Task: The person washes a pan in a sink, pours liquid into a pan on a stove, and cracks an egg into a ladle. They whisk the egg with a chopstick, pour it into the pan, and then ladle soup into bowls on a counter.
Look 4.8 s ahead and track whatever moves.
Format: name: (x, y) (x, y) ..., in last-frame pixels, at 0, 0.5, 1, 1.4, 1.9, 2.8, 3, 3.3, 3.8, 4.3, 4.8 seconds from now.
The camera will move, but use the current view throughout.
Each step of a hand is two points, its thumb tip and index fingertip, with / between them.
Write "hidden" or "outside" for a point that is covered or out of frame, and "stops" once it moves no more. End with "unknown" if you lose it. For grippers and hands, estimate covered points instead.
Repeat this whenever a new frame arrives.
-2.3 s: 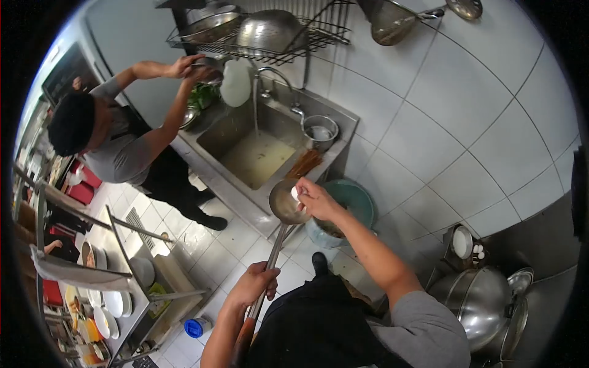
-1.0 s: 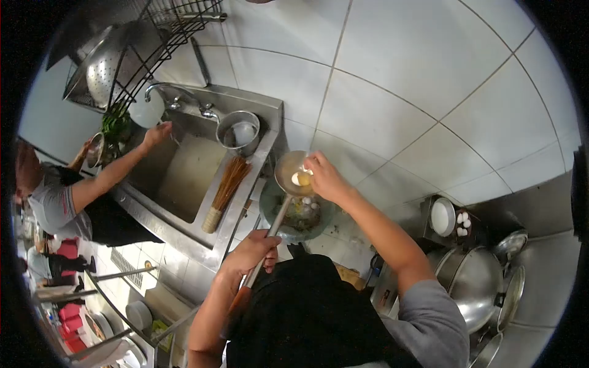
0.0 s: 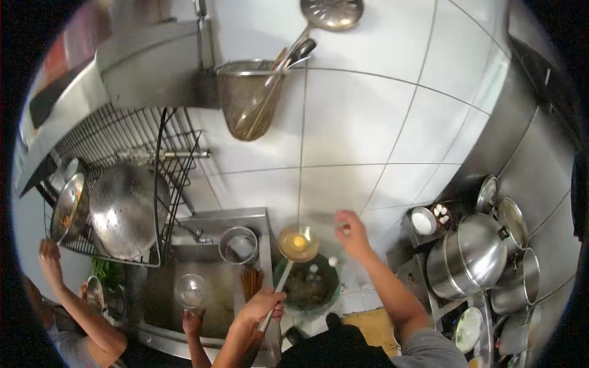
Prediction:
long steel ladle: (287, 270) (305, 274) (308, 277) (327, 285) (330, 287) (300, 288) (301, 289) (301, 290) (298, 289) (293, 284) (304, 282)
wooden chopsticks: (264, 92) (255, 100) (325, 70) (335, 260) (340, 264) (328, 273) (329, 271) (325, 279) (325, 278) (332, 253) hidden
left hand: (285, 294)/(280, 299) (301, 295)/(297, 300) (310, 303)/(307, 306) (331, 308)/(328, 312) (335, 308)/(331, 313) (304, 310)/(300, 313) (303, 310)/(298, 313) (303, 311)/(298, 314) (299, 310)/(294, 314) (293, 304)/(287, 310) (308, 294)/(310, 301)
right hand: (337, 225)/(337, 217) (289, 52)/(281, 55) (415, 94)/(406, 91) (362, 262)/(363, 263) (360, 275)/(356, 272) (341, 282)/(336, 276) (340, 282)/(337, 276) (338, 287)/(335, 281) (335, 290)/(332, 284) (353, 275)/(352, 273) (300, 39)/(296, 26)

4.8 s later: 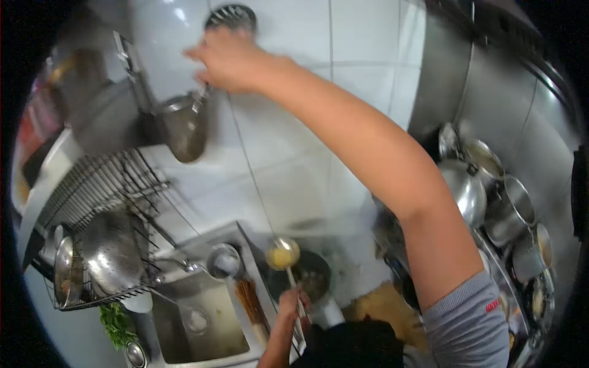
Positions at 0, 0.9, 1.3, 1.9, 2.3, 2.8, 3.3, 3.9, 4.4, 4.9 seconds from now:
long steel ladle: (291, 276) (434, 294) (497, 328) (502, 338) (508, 329) (502, 323) (492, 336) (502, 318) outside (227, 340)
left hand: (298, 285)/(302, 292) (376, 306)/(370, 310) (345, 311)/(343, 308) (381, 310)/(376, 307) (381, 303)/(377, 300) (382, 280)/(379, 278) (406, 280)/(403, 279) (441, 294)/(438, 293) (428, 362)/(426, 361) outside/(238, 367)
right hand: (206, 66)/(202, 56) (429, 347)/(426, 333) outside/(478, 359) (483, 358)/(486, 354) (490, 345)/(491, 344) (484, 338)/(485, 338) (486, 346)/(486, 346) (480, 329)/(479, 327) outside (273, 323)/(259, 326)

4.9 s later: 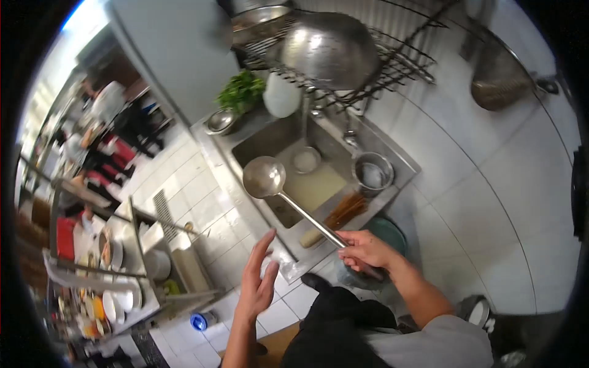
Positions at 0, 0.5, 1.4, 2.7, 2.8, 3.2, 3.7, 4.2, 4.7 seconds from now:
long steel ladle: (298, 209) (320, 172) (324, 170) (328, 173) (314, 157) (330, 177) (232, 276) (277, 337) outside
left hand: (277, 262)/(273, 235) (366, 160)/(365, 153) (294, 234)/(296, 232) (355, 147)/(356, 153) (359, 151)/(360, 147) (283, 222)/(289, 229) (309, 365)/(311, 366) outside outside
right hand: (339, 254)/(327, 239) (324, 204)/(324, 207) (340, 194)/(340, 192) (351, 209)/(349, 191) (353, 213)/(352, 196) (358, 224)/(360, 220) (267, 268)/(273, 265) (264, 332)/(270, 331) outside

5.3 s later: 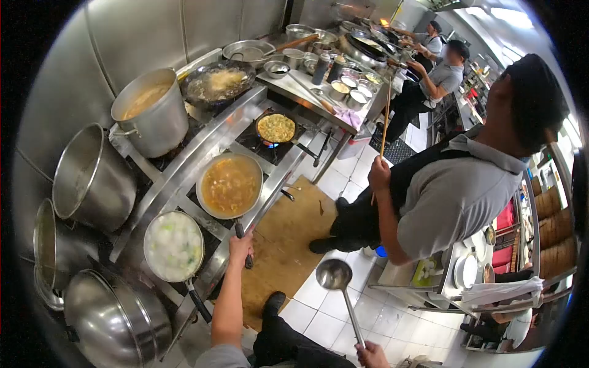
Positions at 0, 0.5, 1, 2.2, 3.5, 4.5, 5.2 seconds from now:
long steel ladle: (349, 304) (333, 241) (381, 327) (453, 326) (475, 295) (475, 292) (489, 295)
frying pan with black handle: (230, 186) (268, 232) (352, 291) (442, 285) (450, 260) (467, 253) (466, 245)
left hand: (251, 232)/(249, 240) (266, 301)/(259, 308) (322, 349)/(315, 351) (416, 306)/(414, 302) (431, 282)/(428, 280) (449, 275)/(447, 273) (451, 272)/(448, 269)
right hand: (359, 346)/(357, 346) (359, 296)/(362, 278) outside/(396, 354) (447, 349)/(441, 349) (464, 308)/(461, 312) (472, 310)/(468, 310) (483, 309)/(480, 310)

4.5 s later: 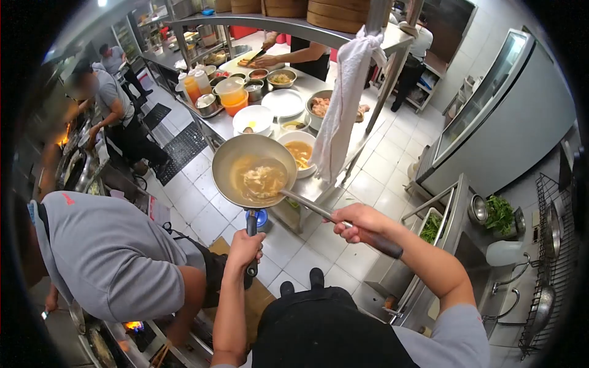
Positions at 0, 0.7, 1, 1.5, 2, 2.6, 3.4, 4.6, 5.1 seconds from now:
long steel ladle: (306, 202) (333, 157) (330, 164) (320, 151) (315, 152) (317, 158) (427, 334) (467, 308) (466, 294)
frying pan with black handle: (254, 171) (248, 166) (245, 162) (261, 140) (280, 125) (280, 112) (409, 283) (444, 300) (444, 300)
left hand: (264, 234)/(257, 241) (259, 230)/(251, 237) (253, 225)/(247, 233) (254, 203)/(248, 210) (254, 187)/(250, 188) (252, 174)/(246, 175) (356, 320)/(347, 323) (470, 279)/(467, 280) (495, 284)/(493, 286)
right hand: (334, 217)/(329, 224) (351, 176)/(350, 182) (341, 193)/(342, 198) (342, 196)/(342, 181) (338, 197)/(338, 177) (326, 193)/(324, 183) outside/(412, 364) (457, 320)/(453, 319) (458, 302)/(455, 298)

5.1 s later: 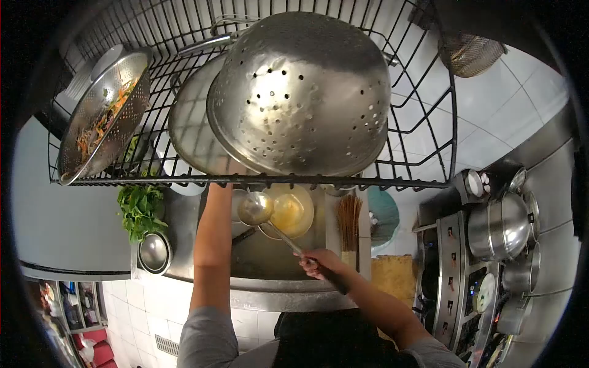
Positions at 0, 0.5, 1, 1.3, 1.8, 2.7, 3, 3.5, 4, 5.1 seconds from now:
long steel ladle: (281, 235) (287, 234) (295, 218) (307, 224) (454, 264) (438, 334) (434, 337) (432, 333) stops
white plastic jug: (184, 173) (178, 173) (192, 188) (210, 221) (384, 259) (553, 250) (547, 252) (542, 244) (545, 241) (544, 229)
left hand: (233, 147)/(237, 145) (197, 171)/(191, 170) (171, 167)/(170, 176) (184, 203)/(186, 222) (357, 249)/(341, 241) (563, 235)/(559, 233) (557, 251)/(555, 245) (545, 256)/(546, 246) (543, 252)/(547, 246) (548, 220)/(546, 208)
right hand: (301, 253)/(296, 256) (303, 255)/(300, 260) (316, 256)/(317, 249) (347, 261)/(342, 243) (452, 305)/(446, 302) (431, 344)/(425, 343) (431, 339)/(424, 340) (430, 333)/(423, 332) (431, 330)/(425, 329) (436, 341)/(433, 339)

